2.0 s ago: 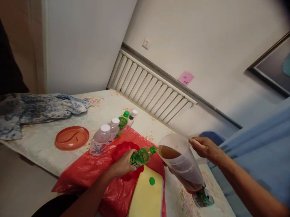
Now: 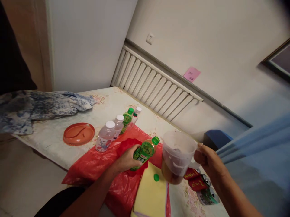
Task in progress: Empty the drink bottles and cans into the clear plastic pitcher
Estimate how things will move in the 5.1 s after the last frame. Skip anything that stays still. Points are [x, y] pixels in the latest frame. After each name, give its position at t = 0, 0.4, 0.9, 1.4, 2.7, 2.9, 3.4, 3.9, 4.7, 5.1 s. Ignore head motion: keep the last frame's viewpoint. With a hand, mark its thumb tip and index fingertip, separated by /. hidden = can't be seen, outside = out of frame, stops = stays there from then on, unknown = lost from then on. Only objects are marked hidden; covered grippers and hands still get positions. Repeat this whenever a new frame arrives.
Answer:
clear plastic pitcher: [177, 157] [167, 143] [143, 144] stops
green tea bottle: [144, 153] [151, 174] [156, 193] [157, 194] [158, 182] stops
green bottle cap: [156, 177] [156, 177] [156, 177] [156, 177] [185, 168] [183, 168] stops
left hand: [141, 165]/[144, 150] [143, 193]/[152, 168] [142, 213]/[156, 188] [144, 212]/[156, 188] [155, 194]/[161, 178] [156, 194]/[162, 177] [157, 194]/[163, 179] [156, 195]/[162, 177] [157, 195]/[164, 178] [156, 194]/[162, 180]
right hand: [198, 144]/[204, 158] [188, 140]/[189, 152] [164, 140]/[164, 150] [166, 144]/[159, 150] [185, 171]/[182, 163] [185, 171]/[180, 165] [185, 171]/[179, 166] stops

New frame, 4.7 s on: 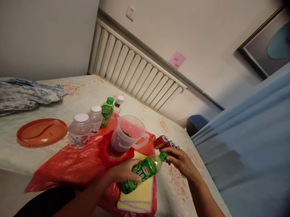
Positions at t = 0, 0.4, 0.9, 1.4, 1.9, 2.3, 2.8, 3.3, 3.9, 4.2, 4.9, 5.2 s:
green tea bottle: [142, 172] [142, 172] [142, 172] [142, 172] [142, 173] [142, 173] [143, 169] [162, 162] [170, 152] [168, 152] [166, 149] [166, 149]
green bottle cap: [164, 156] [164, 156] [163, 155] [164, 155] [164, 155] [163, 155] [163, 150] [183, 148] [183, 145] [181, 145] [178, 141] [178, 141]
left hand: [140, 183]/[148, 165] [139, 182]/[147, 168] [139, 183]/[148, 166] [140, 183]/[147, 166] [139, 183]/[146, 167] [139, 183]/[147, 168] [142, 181]/[147, 164] [144, 178]/[149, 159] [143, 176]/[145, 165] [142, 176]/[145, 165] [143, 179]/[145, 166] [143, 179]/[146, 166]
right hand: [165, 157]/[161, 153] [165, 157]/[161, 153] [164, 156]/[161, 153] [167, 157]/[161, 147] [165, 154]/[166, 158] [163, 156]/[163, 156] [151, 173]/[150, 161] [164, 162]/[165, 156] [170, 153]/[172, 148] [168, 154]/[170, 147] [160, 160]/[163, 156] [160, 160]/[162, 156]

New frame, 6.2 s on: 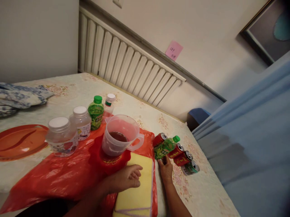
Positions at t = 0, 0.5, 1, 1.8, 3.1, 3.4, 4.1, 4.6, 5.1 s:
left hand: [139, 185]/[142, 170] [139, 184]/[142, 170] [139, 183]/[143, 170] [138, 184]/[142, 170] [131, 182]/[136, 179] [130, 182]/[136, 177] [129, 182]/[133, 178] [127, 185]/[131, 181] [127, 190]/[132, 188]
right hand: [160, 159]/[162, 154] [160, 158]/[162, 154] [160, 158]/[162, 155] [160, 159]/[161, 155] [163, 162]/[161, 156] [163, 162]/[160, 158] [163, 162]/[159, 159] [162, 166]/[158, 162] [161, 169]/[158, 165]

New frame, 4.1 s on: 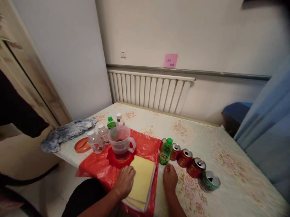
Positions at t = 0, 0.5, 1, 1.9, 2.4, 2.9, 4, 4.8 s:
clear bottle with white and pink label: [95, 142] [95, 142] [95, 142] [93, 145] [91, 147] [92, 159] [112, 204] [112, 212]
white bottle cap: [91, 133] [91, 133] [91, 133] [88, 136] [86, 137] [82, 148] [114, 184] [119, 190]
left hand: [131, 177]/[136, 175] [131, 179]/[134, 177] [128, 181]/[132, 181] unknown
right hand: [168, 167]/[166, 165] [166, 171]/[166, 168] [164, 174]/[164, 171] [162, 173]/[160, 171] [162, 169]/[163, 170] [162, 171]/[164, 169] [120, 180]/[122, 170] [123, 191]/[121, 187]

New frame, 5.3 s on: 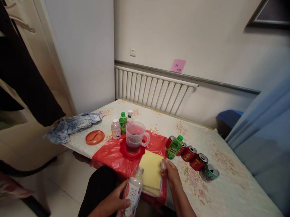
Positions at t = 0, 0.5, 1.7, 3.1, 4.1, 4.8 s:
clear plastic pitcher: [135, 137] [135, 137] [135, 137] [134, 137] [150, 137] [155, 137]
clear bottle with white and pink label: [132, 194] [128, 193] [125, 179] [124, 178] [119, 174] [131, 139]
white bottle cap: [164, 165] [156, 162] [153, 166] stops
left hand: [130, 204]/[136, 181] [127, 203]/[133, 180] [119, 194]/[130, 175] [118, 195]/[129, 174] [115, 180]/[123, 166] [132, 142]/[132, 134]
right hand: [165, 159]/[162, 161] [154, 163]/[154, 158] [155, 169]/[155, 163] [147, 131]/[145, 141] [168, 130]/[167, 140] [172, 129]/[173, 139]

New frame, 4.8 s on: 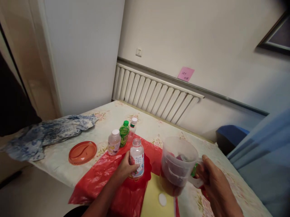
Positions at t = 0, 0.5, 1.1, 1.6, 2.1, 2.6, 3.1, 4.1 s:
clear plastic pitcher: [178, 165] [169, 159] [164, 161] [162, 164] stops
left hand: [138, 165]/[137, 152] [138, 164]/[138, 149] [137, 168]/[140, 152] [137, 169]/[140, 154] [138, 169]/[141, 154] [138, 169]/[141, 155] stops
right hand: [202, 156]/[205, 172] [191, 147]/[195, 163] [179, 144]/[189, 157] [173, 143]/[183, 154] [172, 142]/[184, 152] [171, 142]/[183, 151] [170, 142]/[181, 151] [168, 142]/[181, 151]

